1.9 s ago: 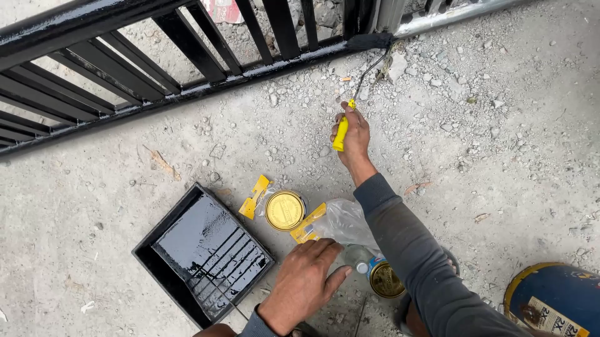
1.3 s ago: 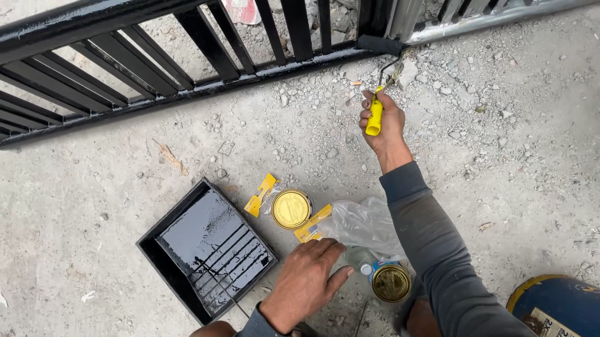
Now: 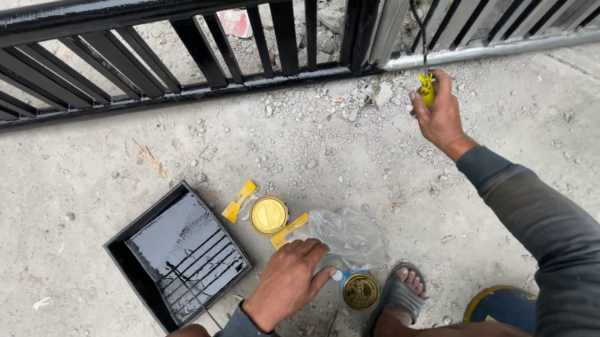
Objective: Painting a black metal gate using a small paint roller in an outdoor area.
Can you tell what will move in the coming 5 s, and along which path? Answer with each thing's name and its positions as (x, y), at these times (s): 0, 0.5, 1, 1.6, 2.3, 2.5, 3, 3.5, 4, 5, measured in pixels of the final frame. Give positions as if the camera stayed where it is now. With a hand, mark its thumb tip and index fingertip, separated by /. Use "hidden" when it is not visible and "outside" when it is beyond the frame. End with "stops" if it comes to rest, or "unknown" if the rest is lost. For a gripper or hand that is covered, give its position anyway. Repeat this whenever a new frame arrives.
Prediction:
small paint roller with yellow handle: (426, 62) (377, 69) (365, 73) (361, 80) (368, 104) (397, 80) (403, 56) (401, 54) (429, 80) (393, 80)
left hand: (336, 269)/(325, 253) (339, 266)/(327, 248) (335, 257)/(323, 244) (326, 258)/(315, 243) (324, 255)/(313, 239) (327, 254)/(316, 238) (327, 255)/(315, 240) (323, 250)/(312, 236) stops
right hand: (413, 94)/(431, 71) (375, 96)/(385, 82) (364, 107)/(375, 91) (359, 110)/(366, 98) (375, 136)/(380, 127) (398, 111)/(405, 99) (397, 87)/(407, 74) (394, 85)/(409, 70) (417, 113)/(408, 102) (389, 101)/(377, 105)

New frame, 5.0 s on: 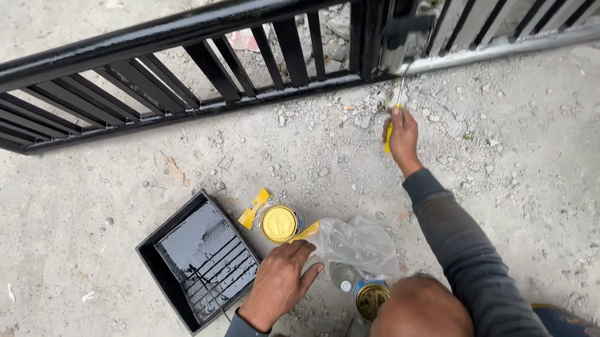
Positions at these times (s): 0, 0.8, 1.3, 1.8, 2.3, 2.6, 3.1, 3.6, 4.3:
small paint roller with yellow handle: (401, 86) (402, 109) (429, 67) (441, 56) (439, 75) (451, 56) (438, 91) (421, 66) (382, 74)
left hand: (324, 265)/(312, 248) (325, 268)/(315, 251) (324, 266)/(315, 250) (327, 260)/(316, 243) (327, 255)/(317, 238) (334, 250)/(323, 234) (331, 251)/(320, 234) (334, 251)/(324, 236) (312, 272)/(302, 253)
right hand: (397, 108)/(385, 112) (404, 129)/(392, 136) (437, 83)/(422, 89) (452, 68)/(436, 81) (454, 86)/(447, 99) (463, 64)/(450, 75) (454, 105)/(453, 109) (428, 90)/(426, 84) (385, 105)/(378, 103)

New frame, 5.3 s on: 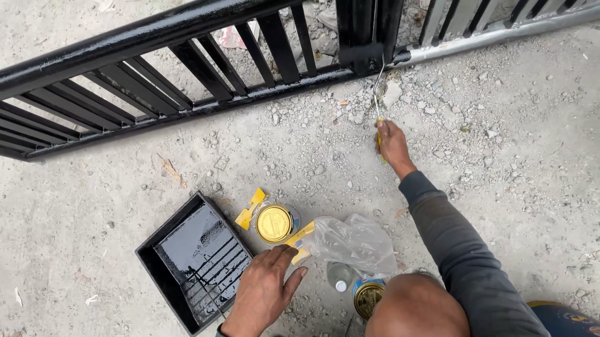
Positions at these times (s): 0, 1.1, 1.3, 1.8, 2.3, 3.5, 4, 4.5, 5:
small paint roller with yellow handle: (376, 101) (399, 94) (410, 87) (393, 105) outside (447, 42) (451, 43) (284, 149) (200, 240)
left hand: (306, 269)/(296, 252) (309, 265)/(298, 246) (306, 264)/(297, 247) (311, 261)/(302, 243) (317, 248)/(310, 230) (319, 248)/(311, 231) (320, 252)/(311, 237) (354, 276)/(345, 262) (292, 291)/(286, 266)
right hand: (380, 122)/(373, 127) (398, 120)/(391, 124) (409, 116)/(404, 118) (397, 123)/(391, 133) (486, 13)/(473, 4) (444, 40)/(425, 49) (454, 30)/(441, 41) (307, 168)/(320, 171) (213, 244)/(220, 233)

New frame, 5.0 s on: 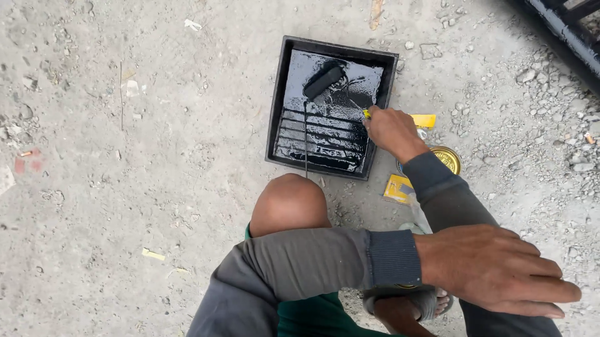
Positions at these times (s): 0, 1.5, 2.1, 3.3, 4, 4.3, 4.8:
small paint roller with yellow handle: (354, 104) (373, 110) outside outside outside outside outside
left hand: (558, 313)/(575, 292) (554, 283)/(564, 267) (567, 260)/(565, 248) outside outside outside outside
right hand: (365, 123)/(374, 118) (387, 141)/(395, 135) outside outside outside outside outside

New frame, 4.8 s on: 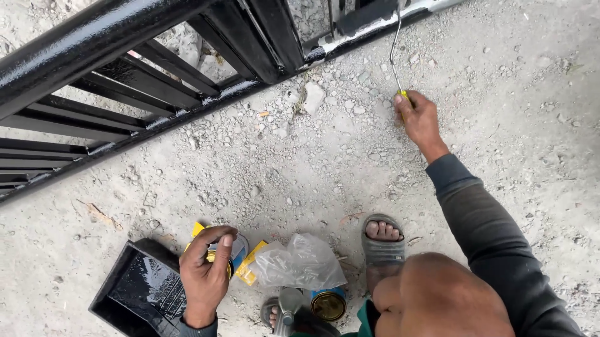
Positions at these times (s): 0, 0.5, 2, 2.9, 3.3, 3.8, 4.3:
small paint roller with yellow handle: (394, 69) (377, 70) (381, 91) (406, 38) (409, 53) (363, 71) (355, 70)
left hand: (229, 236)/(232, 231) (229, 236)/(231, 229) (224, 240)/(225, 234) (217, 260)/(214, 251) (220, 259)/(215, 252) (229, 255)/(224, 246) (236, 252)/(232, 241)
right hand: (397, 95)/(395, 101) (378, 95)/(374, 100) (388, 122)/(394, 115) (455, 35)/(428, 21) (438, 74)/(435, 55) (386, 86)/(392, 69) (382, 82)/(388, 67)

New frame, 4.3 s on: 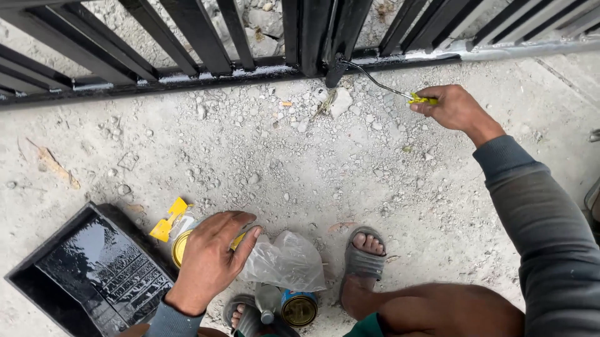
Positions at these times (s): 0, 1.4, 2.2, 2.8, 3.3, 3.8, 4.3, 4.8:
small paint roller with yellow handle: (392, 91) (523, 14) (520, 68) (461, 78) (448, 88) (469, 70) (497, 44) (473, 50)
left hand: (258, 232)/(252, 221) (251, 243)/(246, 230) (259, 236)/(251, 224) (251, 244)/(244, 230) (255, 237)/(247, 223) (256, 232)/(249, 217) (255, 234)/(248, 218) (256, 237)/(251, 221)
right hand: (416, 108)/(420, 97) (567, 10)/(558, 12) (544, 94)/(560, 92) (498, 86)/(498, 82) (477, 104)/(476, 91) unknown

